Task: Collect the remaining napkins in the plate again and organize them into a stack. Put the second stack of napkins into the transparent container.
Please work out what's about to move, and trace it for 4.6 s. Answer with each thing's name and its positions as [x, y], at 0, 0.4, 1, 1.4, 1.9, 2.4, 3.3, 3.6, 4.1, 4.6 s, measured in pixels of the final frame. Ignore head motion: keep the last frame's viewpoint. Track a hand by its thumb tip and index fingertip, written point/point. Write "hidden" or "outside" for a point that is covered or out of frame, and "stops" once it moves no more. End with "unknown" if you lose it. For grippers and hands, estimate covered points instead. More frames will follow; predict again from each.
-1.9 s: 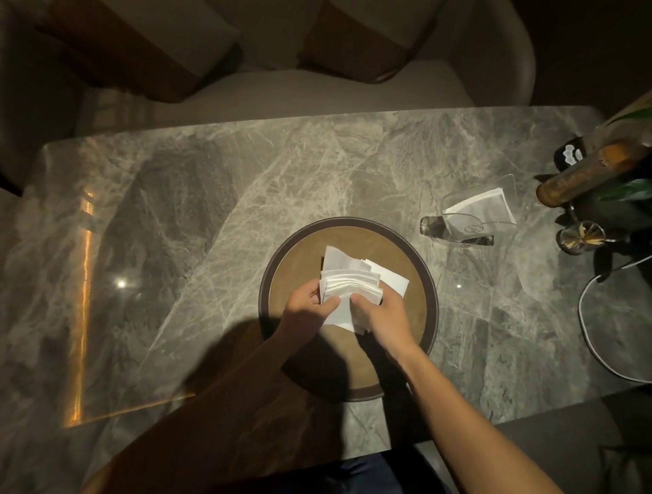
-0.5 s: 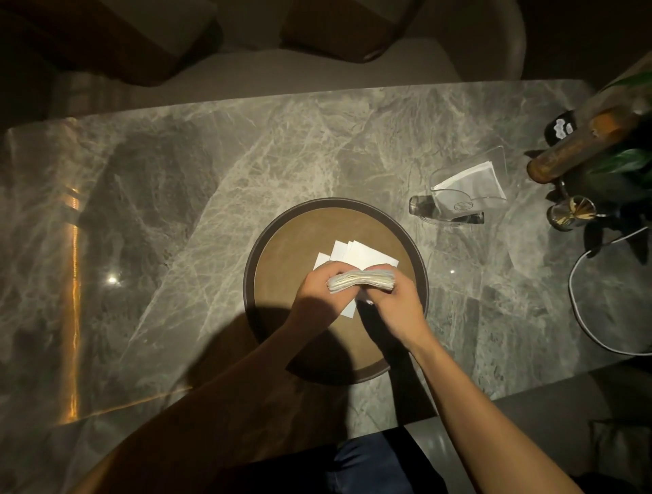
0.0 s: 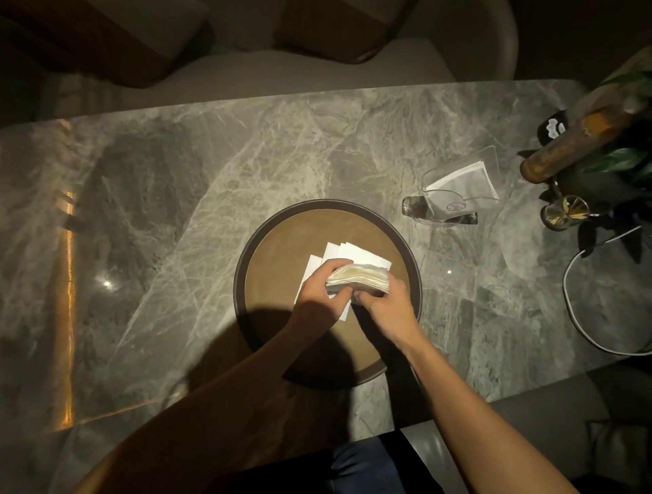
stack of white napkins: [358, 278] [361, 291] [359, 286] [358, 266] [378, 242] [423, 226] [500, 156] [492, 151] [472, 177] [470, 181]
left hand: [347, 289]/[351, 267] [345, 292]/[353, 277] [351, 284]/[352, 276] [351, 276]/[349, 258] [374, 237]/[371, 236] [415, 213]/[414, 212] [476, 153]/[482, 144] [470, 154]/[472, 149] [449, 186]/[447, 185] [451, 184]/[449, 183]
right hand: [353, 293]/[354, 273] [352, 297]/[360, 280] [353, 294]/[354, 286] [361, 282]/[358, 266] [392, 251]/[379, 257] [434, 232]/[418, 239] [522, 163]/[515, 157] [508, 161]/[509, 160] [495, 189]/[488, 184] [499, 194]/[494, 194]

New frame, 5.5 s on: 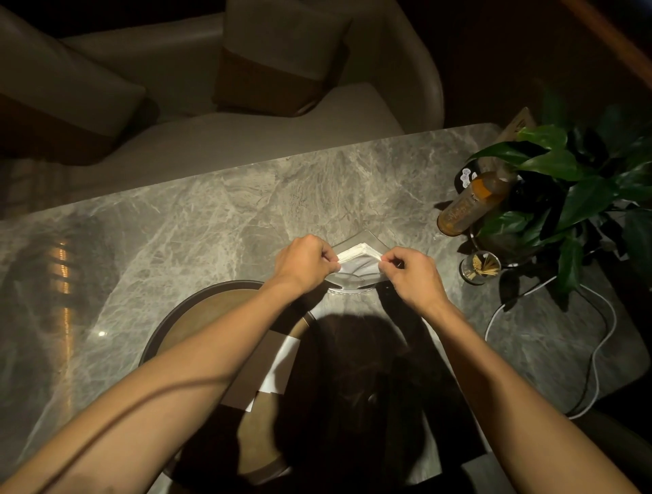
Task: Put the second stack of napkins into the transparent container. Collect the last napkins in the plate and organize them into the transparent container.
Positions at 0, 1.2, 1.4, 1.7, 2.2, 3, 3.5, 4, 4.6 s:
small stack of white napkins: [264, 367] [260, 353] [262, 351] [263, 354] [260, 359] [261, 365] [262, 372] [250, 363] [277, 328]
left hand: [340, 266]/[336, 268] [227, 359]/[212, 340] [223, 364]/[203, 346] [233, 371]/[215, 356] [232, 379]/[221, 362] [220, 363]/[228, 362] [219, 346]/[229, 345] [226, 366]/[231, 351] [242, 350]/[246, 339]
right hand: [383, 263]/[381, 268] [268, 360]/[291, 343] [270, 363]/[296, 341] [267, 366]/[281, 345] [255, 377]/[267, 346] [259, 374]/[265, 361] [248, 390]/[250, 384] [242, 354]/[255, 333] [268, 358]/[265, 341]

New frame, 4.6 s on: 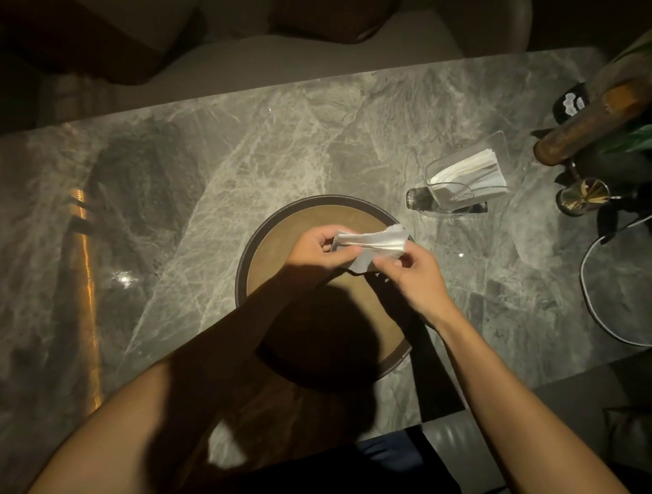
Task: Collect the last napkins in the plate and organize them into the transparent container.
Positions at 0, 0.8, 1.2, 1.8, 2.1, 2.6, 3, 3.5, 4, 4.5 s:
small stack of white napkins: [371, 245] [362, 257] [364, 260] [400, 230] [445, 203] [500, 155] [504, 149] [500, 161] [500, 161] [489, 165]
left hand: [355, 255]/[361, 244] [352, 271]/[365, 252] [363, 270]/[368, 256] [407, 219]/[399, 213] [445, 193]/[445, 188] [471, 157]/[478, 151] [477, 146]/[486, 142] [477, 151]/[487, 146] [476, 160]/[488, 155] [451, 172]/[463, 167]
right hand: [376, 267]/[374, 250] [361, 268]/[369, 254] [365, 271]/[366, 254] [412, 237]/[405, 233] [462, 222]/[456, 219] [521, 168]/[523, 168] [521, 156]/[522, 159] [519, 172]/[516, 167] [517, 174]/[515, 169] [512, 176]/[513, 178]

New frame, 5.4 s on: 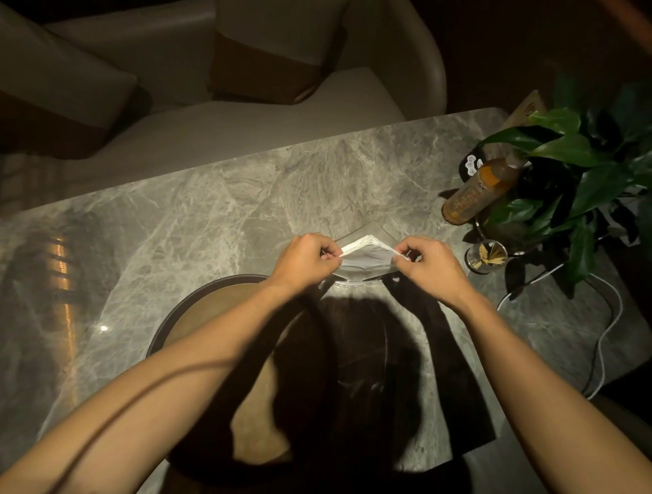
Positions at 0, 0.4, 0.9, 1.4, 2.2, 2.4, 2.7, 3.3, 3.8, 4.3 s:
left hand: [338, 260]/[341, 262] [339, 260]/[343, 262] [343, 261]/[345, 262] [340, 260]/[340, 262] [336, 260]/[337, 262] [333, 258]/[334, 261] [340, 264]/[335, 265] [343, 265]/[335, 249] [333, 267]/[331, 256] [344, 267]/[341, 255]

